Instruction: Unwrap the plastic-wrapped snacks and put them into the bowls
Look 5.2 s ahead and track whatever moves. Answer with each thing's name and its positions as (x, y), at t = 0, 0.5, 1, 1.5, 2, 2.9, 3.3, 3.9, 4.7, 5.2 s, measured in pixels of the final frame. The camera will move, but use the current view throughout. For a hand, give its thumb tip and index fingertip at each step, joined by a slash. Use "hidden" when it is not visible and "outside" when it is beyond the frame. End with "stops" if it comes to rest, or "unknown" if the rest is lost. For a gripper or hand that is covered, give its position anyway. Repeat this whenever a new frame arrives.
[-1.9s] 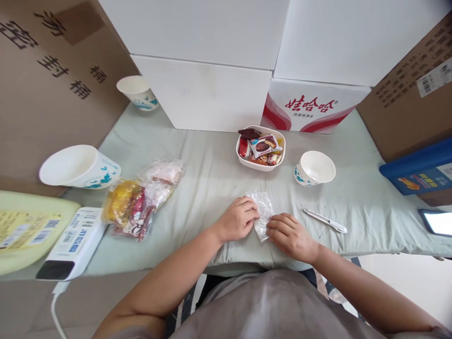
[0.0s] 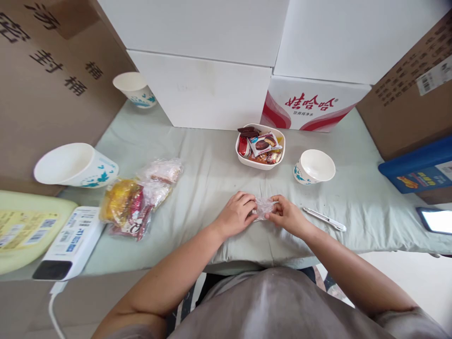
clear plastic wrap: (264, 208) (265, 210) (285, 188) hidden hidden (318, 171) stops
clear plastic wrap: (163, 171) (163, 171) (163, 171) (163, 171) (163, 171) (271, 203) (266, 201) (271, 210) (264, 205) (265, 214)
pale orange cracker packet: (165, 172) (165, 172) (165, 172) (165, 172) (165, 172) (273, 207) (265, 204) (271, 212) (260, 202) (261, 212)
white utility knife: (324, 219) (324, 219) (324, 219) (324, 219) (316, 214) (317, 215) (323, 216) (333, 219) stops
left hand: (257, 214)/(257, 210) (257, 216)/(262, 207) (249, 208)/(250, 201) (248, 205)/(251, 201) (222, 185)/(218, 171) (256, 210)/(262, 220) (255, 206)/(256, 201) (263, 224)/(271, 208) (223, 182)/(217, 176) (254, 209)/(256, 197)
right hand: (265, 214)/(267, 205) (274, 214)/(270, 205) (295, 196)/(287, 193) (314, 169)/(309, 169) (319, 215)/(316, 210) (316, 217)/(313, 208) (275, 214)/(268, 204) (281, 225)/(291, 190) (326, 205)/(317, 206) (272, 235)/(267, 239)

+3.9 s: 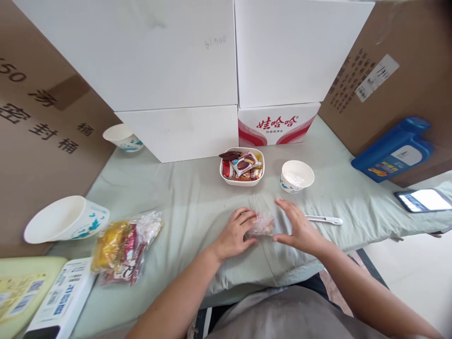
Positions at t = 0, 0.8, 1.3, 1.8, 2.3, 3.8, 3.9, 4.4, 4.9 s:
clear plastic wrap: (261, 224) (252, 221) (256, 229) (256, 226) (243, 229) (246, 253) (242, 249) (253, 244) (249, 233)
pale orange cracker packet: (262, 225) (249, 218) (252, 227) (249, 233) (245, 233) (249, 171) stops
left hand: (257, 239)/(261, 222) (211, 206)/(204, 201) (245, 226)/(246, 214) (241, 218)/(235, 233) (233, 212)/(230, 224) (229, 213)/(228, 220) (226, 212)/(225, 218) (246, 236)/(249, 216) (242, 264)/(246, 241)
right hand: (272, 236)/(274, 201) (307, 208)/(299, 211) (267, 249)/(263, 254) (264, 249)/(253, 234) (257, 224)/(248, 220) (248, 240)/(242, 230) (251, 248)/(247, 223) (256, 233)/(257, 205) (271, 276)/(261, 238)

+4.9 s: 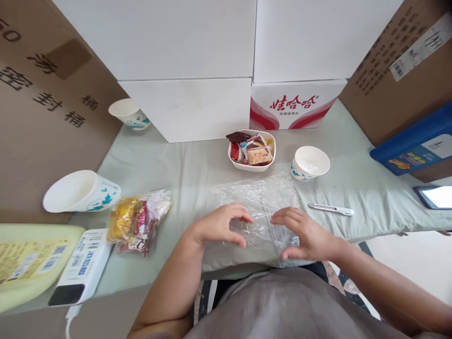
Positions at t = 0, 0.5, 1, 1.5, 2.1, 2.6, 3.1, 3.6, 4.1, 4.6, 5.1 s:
clear plastic wrap: (258, 217) (262, 210) (254, 205) (252, 205) (255, 204) (247, 206) (255, 204) (255, 198) (256, 197) (266, 203) (274, 218)
left hand: (251, 245)/(254, 225) (237, 228)/(233, 225) (224, 198)/(221, 195) (217, 190)/(217, 193) (248, 212)/(250, 191) (212, 188)/(205, 176) (218, 226)/(224, 228) (219, 192)/(221, 193) (239, 200)/(240, 190) (251, 211)/(252, 201) (260, 232)/(272, 234)
right hand: (280, 259)/(270, 222) (300, 227)/(298, 227) (290, 191)/(289, 192) (291, 194)/(290, 188) (261, 216)/(264, 191) (276, 220)/(276, 196) (298, 223)/(291, 222) (288, 192)/(288, 190) (272, 206)/(272, 189) (289, 222)/(288, 204) (301, 256)/(291, 257)

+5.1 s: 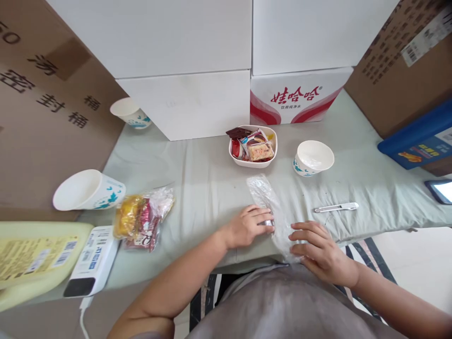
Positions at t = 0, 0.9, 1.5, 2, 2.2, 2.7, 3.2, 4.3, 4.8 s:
clear plastic wrap: (275, 215) (260, 195) (259, 204) (266, 199) (268, 206) (262, 200) (263, 199) hidden hidden
left hand: (262, 229)/(274, 231) (260, 221)/(268, 211) (260, 219)/(265, 215) (252, 211)/(261, 209) (257, 217)/(264, 216) (247, 214)/(260, 213) (256, 213)/(261, 212) (251, 206)/(255, 207) (223, 202)/(227, 196)
right hand: (303, 252)/(293, 254) (262, 181)/(262, 177) (255, 201)/(250, 185) (266, 236)/(262, 221) (272, 233)/(263, 229) (260, 195)/(259, 191) (267, 184)/(267, 183) unknown

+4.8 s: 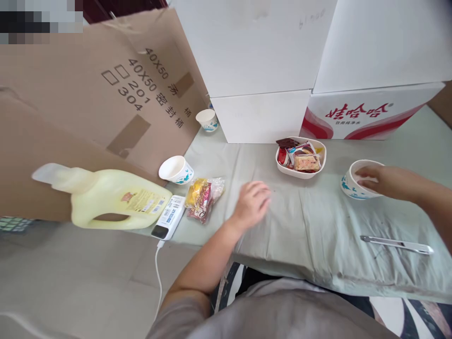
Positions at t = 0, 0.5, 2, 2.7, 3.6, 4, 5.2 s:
red and yellow snack packet: (199, 193) (194, 180) (308, 214) (300, 213) (309, 224) (306, 222) (307, 134)
clear plastic wrap: (200, 193) (196, 178) (317, 217) (290, 213) (306, 227) (305, 226) (308, 214)
white utility knife: (396, 244) (391, 241) (375, 227) (382, 229) stops
left hand: (265, 199)/(269, 195) (205, 185)/(191, 172) (301, 203)/(301, 206) (283, 194)/(284, 195) (297, 234)/(311, 208) (295, 226)/(306, 210) (292, 233)/(302, 212)
right hand: (352, 172)/(358, 175) (397, 238)/(388, 232) (366, 224)/(362, 218) (323, 223)/(316, 218) (324, 218)/(318, 210) (306, 238)/(304, 207) (306, 142)/(310, 132)

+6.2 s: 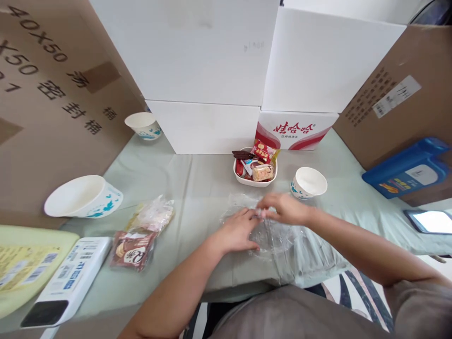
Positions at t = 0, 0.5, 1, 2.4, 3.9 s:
clear plastic wrap: (263, 229) (270, 224) (264, 226) (263, 229) (255, 218)
left hand: (259, 250)/(265, 223) (249, 251)/(246, 249) (240, 222)/(237, 215) (258, 254)/(267, 218) (220, 213)/(216, 213)
right hand: (262, 212)/(258, 207) (299, 247)/(297, 247) (292, 221)/(293, 212) (270, 242)/(268, 216) (289, 208)/(290, 205)

